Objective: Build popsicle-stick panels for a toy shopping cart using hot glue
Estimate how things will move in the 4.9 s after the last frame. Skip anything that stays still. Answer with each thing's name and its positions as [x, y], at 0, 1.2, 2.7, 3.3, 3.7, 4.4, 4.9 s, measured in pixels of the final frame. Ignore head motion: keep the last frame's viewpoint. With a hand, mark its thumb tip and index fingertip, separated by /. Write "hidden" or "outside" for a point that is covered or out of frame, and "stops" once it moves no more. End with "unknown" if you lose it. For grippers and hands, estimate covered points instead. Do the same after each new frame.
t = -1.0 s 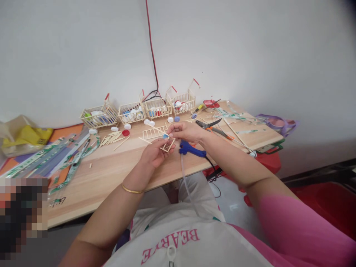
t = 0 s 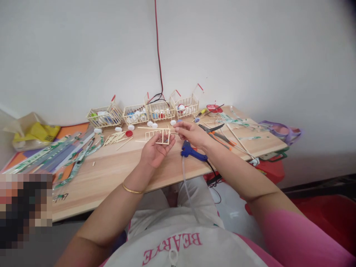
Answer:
small wooden stick frame with two long legs: [164, 136] [171, 134] [167, 140] [166, 142] [160, 142] stops
left hand: [160, 132]/[163, 135] [175, 139]/[173, 132] [173, 139]/[171, 132] [174, 141]/[173, 137] [170, 139]/[166, 139] [170, 142]/[167, 139] [169, 145]/[168, 140]
right hand: [175, 129]/[174, 128] [179, 132]/[180, 133] [175, 137]/[174, 136] [173, 138]/[174, 140] [176, 138]/[175, 136] [214, 147]/[209, 131] [206, 145]/[203, 132]

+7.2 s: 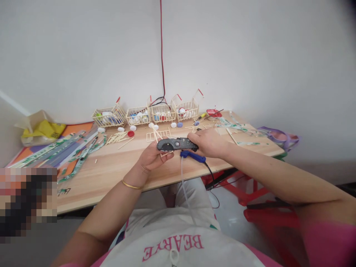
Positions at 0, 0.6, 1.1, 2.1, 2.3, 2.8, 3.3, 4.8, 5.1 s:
small wooden stick frame with two long legs: [160, 142] [161, 140] [163, 140] [165, 143] [165, 143] [166, 140] [178, 140] [166, 135] [167, 135]
dark gray cutting shears: [178, 144] [206, 134] [208, 138] stops
left hand: [169, 149]/[168, 143] [165, 142]/[164, 139] [168, 140]/[164, 138] [171, 142]/[169, 139] [170, 142]/[170, 139] [168, 140]/[167, 136] [175, 159]/[176, 156] [162, 134]/[161, 138] [162, 135]/[161, 139]
right hand: [187, 150]/[191, 142] [205, 144]/[214, 137] [191, 135]/[189, 135] [173, 139]/[173, 140] [173, 139]/[173, 140] [176, 134]/[174, 137] [181, 133]/[180, 134] [169, 136]/[171, 133] [169, 135]/[171, 133]

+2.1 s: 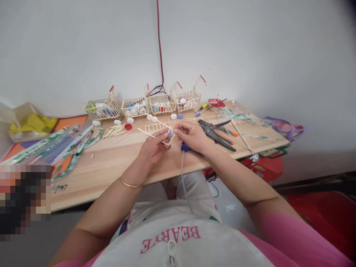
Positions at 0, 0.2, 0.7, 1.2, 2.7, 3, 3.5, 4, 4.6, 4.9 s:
small wooden stick frame with two long legs: [165, 136] [165, 136] [165, 133] [179, 133] [166, 127] stops
left hand: [171, 135]/[169, 131] [170, 135]/[170, 131] [168, 133]/[167, 128] [177, 153]/[177, 150] [161, 127]/[161, 131] stops
right hand: [174, 131]/[174, 132] [173, 131]/[173, 133] [177, 126]/[174, 130] [182, 125]/[181, 126] [169, 128]/[171, 125] [169, 127]/[171, 124] [168, 129]/[170, 126] [168, 129]/[170, 129] stops

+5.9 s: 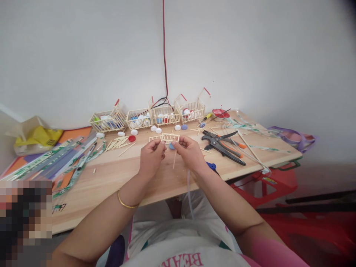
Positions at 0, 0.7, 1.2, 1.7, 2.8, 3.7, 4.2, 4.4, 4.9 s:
small wooden stick frame with two long legs: [170, 142] [169, 141] [169, 142] [169, 142] [151, 135] [161, 140] stops
blue hot glue gun: [196, 162] [196, 162] [196, 162] [196, 162] [196, 162] [205, 135] [184, 142] [183, 143] [188, 139]
left hand: [166, 143]/[165, 145] [165, 142]/[165, 144] [167, 142]/[164, 145] [168, 143]/[164, 147] [148, 134]/[144, 135] [159, 139]/[155, 142] [158, 139]/[155, 143] [159, 139]/[156, 143] [159, 139]/[158, 140]
right hand: [172, 142]/[174, 144] [172, 144]/[174, 141] [175, 142]/[177, 146] [175, 142]/[177, 146] [205, 150]/[204, 149] [203, 142]/[198, 142] [178, 148]/[177, 150] [177, 147]/[178, 151] [177, 143]/[181, 145]

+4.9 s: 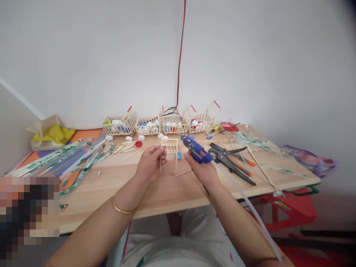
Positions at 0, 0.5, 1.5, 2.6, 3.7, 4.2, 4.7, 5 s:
small wooden stick frame with two long legs: [169, 148] [176, 152] [175, 152] [175, 150] stops
blue hot glue gun: [196, 151] [198, 141] [198, 157] [194, 159] [194, 160] [197, 158] [195, 159] [194, 159]
left hand: [167, 148]/[166, 149] [173, 152]/[171, 152] stops
right hand: [185, 154]/[189, 156] [183, 147]/[187, 147] [189, 161]/[192, 163] [185, 164]/[186, 164] [185, 166]/[187, 165] [186, 179]/[189, 169] [183, 174]/[186, 169] [182, 173]/[187, 169]

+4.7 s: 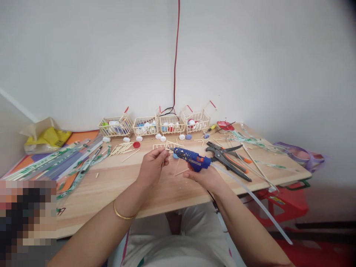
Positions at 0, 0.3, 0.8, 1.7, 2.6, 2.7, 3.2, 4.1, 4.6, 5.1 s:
small wooden stick frame with two long legs: [171, 149] [172, 149] [171, 149] [173, 150] [175, 150] [175, 150] [175, 150] [174, 149] [182, 147] [182, 148]
blue hot glue gun: [192, 158] [192, 158] [195, 158] hidden [204, 163] stops
left hand: [169, 152]/[170, 153] [170, 152]/[170, 153] [169, 151]/[169, 152] [170, 151]/[169, 152] [171, 152]/[171, 150] [171, 152]/[171, 150] [171, 152]/[170, 151] [166, 148]/[169, 150] [160, 148]/[156, 156] [175, 157]/[176, 156]
right hand: [181, 173]/[185, 168] [180, 172]/[185, 168] [183, 171]/[190, 165] [184, 156]/[186, 149] [178, 149]/[182, 152] [178, 149]/[181, 151] [177, 150]/[180, 151] [181, 148]/[182, 150] [190, 147]/[190, 149] [190, 148]/[191, 150]

